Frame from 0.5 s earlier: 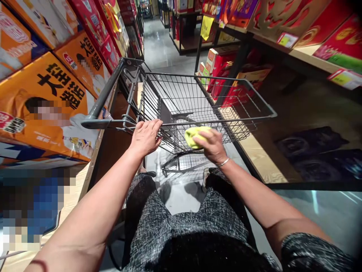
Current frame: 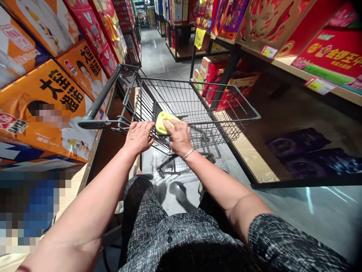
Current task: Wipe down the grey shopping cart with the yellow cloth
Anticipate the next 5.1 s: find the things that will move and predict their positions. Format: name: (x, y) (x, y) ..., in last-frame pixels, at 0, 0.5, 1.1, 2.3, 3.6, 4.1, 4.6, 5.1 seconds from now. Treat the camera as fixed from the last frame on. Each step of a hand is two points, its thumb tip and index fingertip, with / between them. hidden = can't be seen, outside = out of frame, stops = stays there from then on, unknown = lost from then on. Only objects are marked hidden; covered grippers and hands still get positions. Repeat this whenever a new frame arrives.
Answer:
grey wire shopping cart: (181, 119) (174, 118) (173, 116) (170, 116) (173, 118) (169, 118) (172, 117) (169, 120)
yellow cloth: (165, 122) (216, 118) (181, 138) (199, 144) (223, 120) (202, 126) (195, 148) (195, 153)
left hand: (153, 136)/(156, 125) (147, 128)/(144, 125) (162, 125)/(161, 121) (167, 127)/(163, 124) (168, 122)/(166, 116) (179, 135)/(185, 121) (173, 132)/(179, 125) (171, 131)/(178, 125)
right hand: (172, 136)/(162, 122) (221, 129)/(217, 116) (181, 144)/(176, 143) (203, 145)/(198, 143) (227, 128)/(223, 114) (209, 140)/(205, 124) (197, 159)/(190, 156) (201, 157)/(193, 153)

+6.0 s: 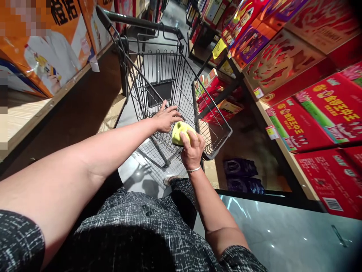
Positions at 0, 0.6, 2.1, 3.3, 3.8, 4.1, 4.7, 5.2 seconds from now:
grey wire shopping cart: (167, 104) (166, 105) (172, 108) (169, 116) (168, 118) (167, 118) (168, 119) (169, 121)
yellow cloth: (181, 133) (199, 153) (169, 163) (163, 159) (141, 157) (142, 171) (155, 158) (139, 170)
left hand: (171, 127)/(183, 122) (170, 127)/(181, 124) (180, 144)/(189, 141) (158, 144)/(157, 145) (143, 136)/(146, 135) (141, 135)/(144, 133) (140, 133)/(142, 130) (135, 150)/(150, 132)
right hand: (185, 144)/(178, 135) (205, 163)/(198, 152) (171, 167)/(165, 162) (166, 166)/(158, 162) (141, 168)/(131, 166) (142, 179)/(138, 177) (155, 165)/(148, 162) (141, 174)/(133, 170)

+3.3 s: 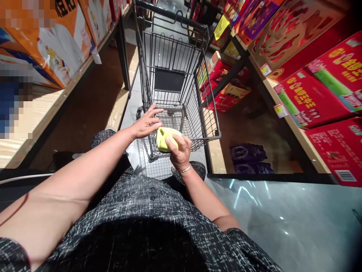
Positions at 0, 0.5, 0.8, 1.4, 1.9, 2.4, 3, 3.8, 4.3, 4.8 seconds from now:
yellow cloth: (167, 139) (148, 141) (150, 157) (160, 140) (146, 154) (169, 142) (155, 136) (156, 150) (151, 160) (168, 141)
left hand: (161, 126)/(161, 128) (147, 120)/(150, 120) (145, 118)/(148, 118) (144, 117)/(146, 115) (141, 132)/(154, 116) (145, 121)/(146, 125) (141, 134)/(151, 131) (134, 125)/(144, 124) (145, 138)/(154, 130) (155, 143)/(162, 136)
right hand: (171, 146)/(163, 141) (148, 151)/(139, 149) (150, 163)/(146, 162) (161, 147)/(154, 143) (149, 157)/(141, 154) (178, 145)/(168, 142) (161, 145)/(152, 136) (157, 158)/(150, 152) (154, 163)/(148, 161) (177, 145)/(168, 140)

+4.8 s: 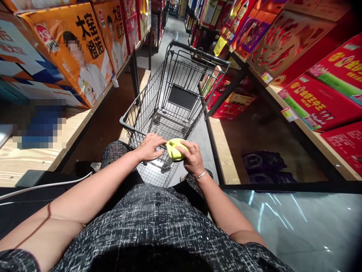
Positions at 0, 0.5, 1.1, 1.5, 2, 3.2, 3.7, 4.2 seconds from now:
grey wire shopping cart: (173, 112) (173, 111) (180, 103) (182, 100) (182, 100) hidden (186, 102) (189, 101)
yellow cloth: (175, 149) (195, 110) (166, 129) (193, 103) (168, 114) (156, 135) (170, 115) (163, 114)
left hand: (163, 150)/(169, 144) (168, 141)/(169, 139) (160, 118)/(160, 124) (160, 123)/(158, 111) (158, 118)/(158, 107) unknown
right hand: (183, 153)/(175, 148) (199, 111)/(197, 106) (170, 138)/(166, 126) (198, 107)/(193, 102) (175, 120)/(168, 113) (158, 142)/(156, 142) (175, 118)/(171, 116) (168, 120)/(162, 116)

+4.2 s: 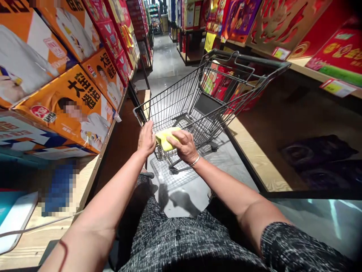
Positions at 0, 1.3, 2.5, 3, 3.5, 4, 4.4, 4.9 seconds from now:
grey wire shopping cart: (192, 115) (180, 118) (181, 117) (179, 119) (179, 120) (180, 119) (181, 117) (177, 117)
yellow cloth: (167, 138) (157, 138) (175, 145) (181, 134) (177, 129) (224, 107) (188, 118) (181, 148)
left hand: (155, 135)/(154, 122) (151, 141)/(152, 124) (159, 137)/(165, 126) (157, 137)/(163, 128) (157, 137)/(162, 128) (157, 135)/(163, 128) (167, 137)/(170, 122) (164, 134)/(171, 123)
right hand: (174, 143)/(167, 140) (162, 144)/(154, 144) (180, 147)/(175, 147) (187, 137)/(182, 136) (184, 132)/(176, 131) (232, 111)/(224, 105) (198, 120)/(190, 114) (186, 148)/(181, 146)

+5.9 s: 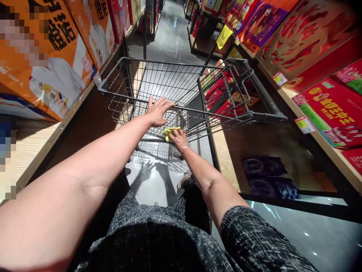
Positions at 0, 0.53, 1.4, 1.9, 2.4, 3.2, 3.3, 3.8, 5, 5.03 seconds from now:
grey wire shopping cart: (173, 104) (168, 105) (169, 108) (170, 106) (169, 107) (168, 110) (167, 109) (166, 110) (166, 117) (166, 117)
yellow cloth: (170, 134) (203, 119) (204, 136) (188, 141) (211, 140) (201, 119) (221, 119) (262, 128) (212, 106) (215, 104)
left hand: (164, 120)/(175, 106) (156, 115)/(167, 108) (167, 124)/(178, 111) (168, 124)/(178, 112) (166, 124)/(178, 107) (178, 128)/(190, 114) (178, 127)/(190, 114) (177, 129)/(189, 115) (165, 121)/(168, 128) (164, 120)/(167, 128)
right hand: (172, 139)/(168, 136) (209, 124)/(205, 115) (208, 141)/(203, 135) (193, 147)/(188, 142) (219, 144)/(213, 139) (210, 120)/(204, 117) (231, 116)/(225, 115) (282, 142)/(262, 130) (222, 104)/(214, 105) (226, 102)/(219, 103)

